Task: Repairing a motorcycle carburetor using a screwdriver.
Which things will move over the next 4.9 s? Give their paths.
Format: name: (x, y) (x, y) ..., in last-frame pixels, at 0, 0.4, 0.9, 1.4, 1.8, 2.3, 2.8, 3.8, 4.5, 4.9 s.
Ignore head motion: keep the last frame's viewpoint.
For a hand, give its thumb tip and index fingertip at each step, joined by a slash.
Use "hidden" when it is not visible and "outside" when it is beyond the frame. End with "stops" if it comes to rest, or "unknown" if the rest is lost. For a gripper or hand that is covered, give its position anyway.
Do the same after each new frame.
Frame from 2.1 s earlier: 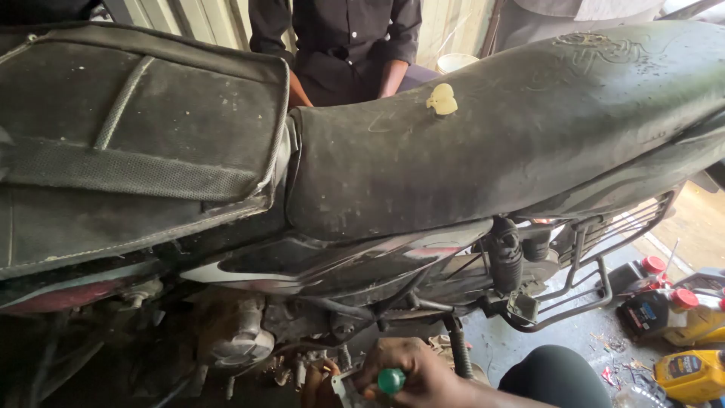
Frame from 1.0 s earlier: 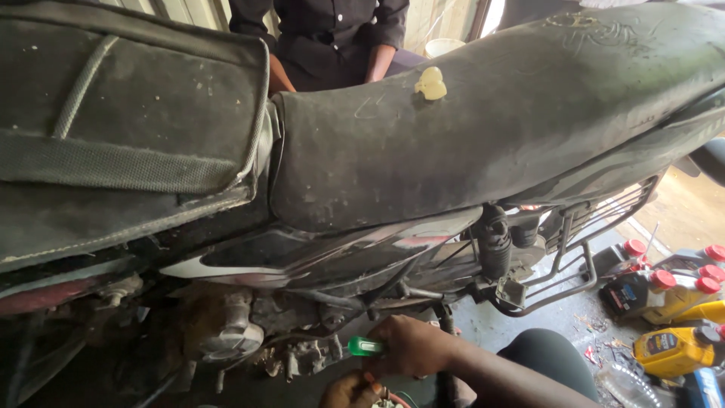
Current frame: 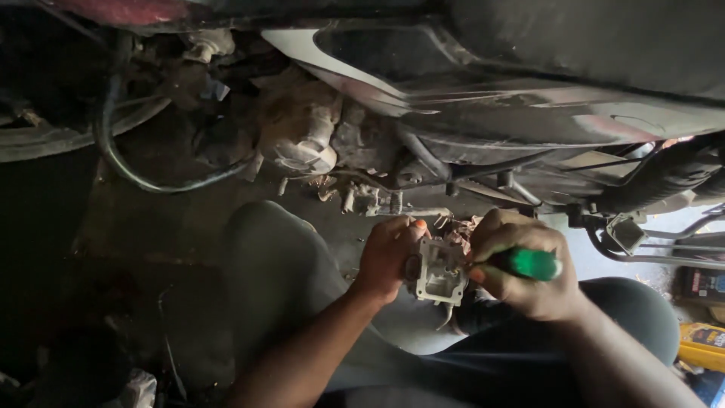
green-handled screwdriver with yellow shaft: (515, 263) (493, 265) (477, 259) (551, 194) (692, 169) (626, 154) (617, 154) (555, 161) (553, 132) (555, 131)
metal carburetor body: (441, 272) (436, 267) (432, 257) (432, 237) (439, 201) (454, 214) (452, 215) stops
left hand: (421, 227)/(426, 245) (415, 223)/(418, 241) (400, 209)/(424, 227) (408, 209)/(435, 212) (431, 190)/(425, 188) (449, 197)/(443, 191) (449, 200)/(440, 195) (445, 198)/(444, 190) (440, 198)/(438, 196) (439, 199)/(438, 193)
right hand: (475, 278)/(478, 263) (456, 277)/(457, 262) (447, 267)/(443, 244) (546, 224)/(533, 202) outside (690, 158)/(713, 72) (682, 149)/(705, 50) (496, 210)/(505, 195) (506, 191)/(490, 154) (508, 188)/(493, 154)

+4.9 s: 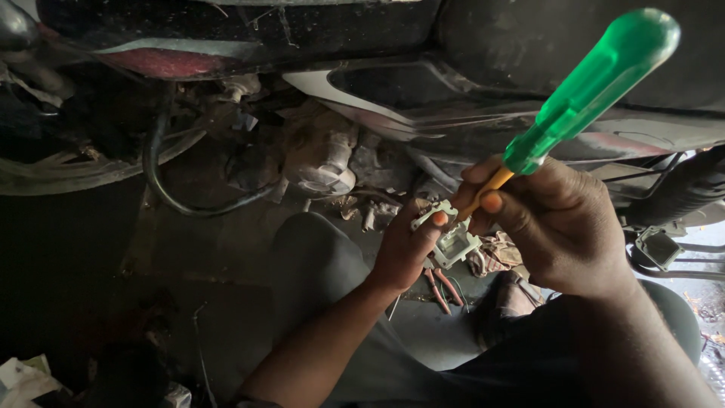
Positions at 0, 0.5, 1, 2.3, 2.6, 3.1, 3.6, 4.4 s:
green-handled screwdriver with yellow shaft: (528, 151) (517, 166) (520, 157) (511, 188) (492, 193) (493, 196) (529, 158) (525, 156)
metal carburetor body: (450, 236) (450, 238) (449, 238) (424, 256) (426, 256) (434, 259) (444, 234) (441, 236)
left hand: (440, 219)/(442, 214) (442, 220)/(442, 220) (441, 220)/(444, 218) (412, 232)/(418, 233) (413, 234)/(424, 230) (416, 247)/(423, 233) (432, 220)/(433, 222) (430, 220)/(433, 217)
right hand: (491, 203)/(476, 173) (483, 215)/(478, 181) (494, 207)/(476, 174) (474, 238)/(466, 210) (469, 236)/(457, 221) (476, 234)/(457, 210) (496, 205)/(475, 175) (491, 204)/(472, 168)

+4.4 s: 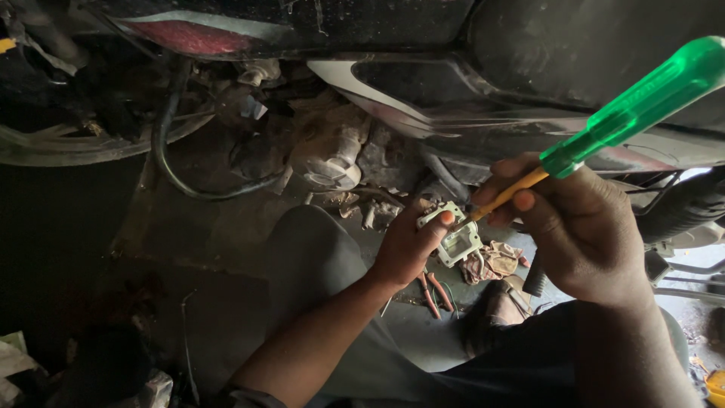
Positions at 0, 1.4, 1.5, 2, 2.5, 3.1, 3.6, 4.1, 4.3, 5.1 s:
green-handled screwdriver with yellow shaft: (564, 158) (551, 167) (548, 175) (549, 166) (551, 174) (581, 157) (582, 167) (585, 183) (580, 186) (563, 193)
metal carburetor body: (454, 236) (456, 239) (456, 239) (455, 240) (454, 240) (454, 240) (456, 244) (457, 247) (457, 249) (453, 252)
left hand: (446, 218)/(446, 217) (451, 223)/(444, 226) (451, 224)/(443, 227) (451, 222)/(443, 228) (449, 222)/(441, 230) (449, 222)/(445, 225) (451, 226)/(447, 229) (453, 229)/(449, 233) stops
right hand: (522, 203)/(507, 166) (515, 210)/(507, 178) (510, 215)/(510, 188) (513, 211)/(507, 179) (512, 217)/(511, 180) (532, 201)/(524, 172) (545, 208)/(531, 162) (547, 221)/(529, 174) (548, 227)/(555, 183) (532, 229)/(526, 203)

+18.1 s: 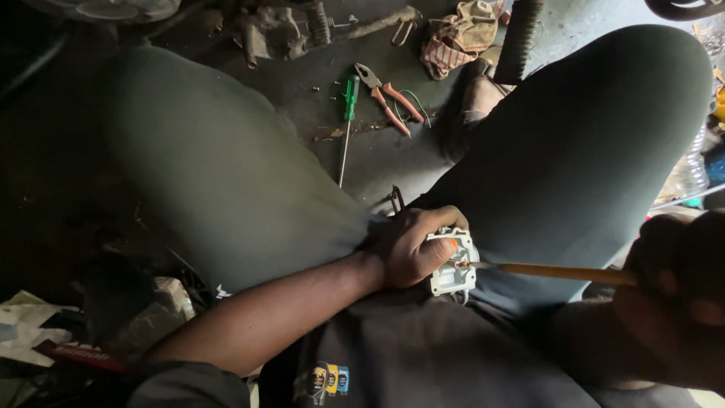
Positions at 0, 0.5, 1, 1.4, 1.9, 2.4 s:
green-handled screwdriver with yellow shaft: hidden hidden (620, 268) outside outside outside
metal carburetor body: (452, 263) (449, 263) (452, 261) (453, 270) (454, 276) (452, 279)
left hand: (457, 247)/(461, 236) (452, 248)/(459, 233) (452, 245)/(461, 237) (454, 252)/(464, 251) stops

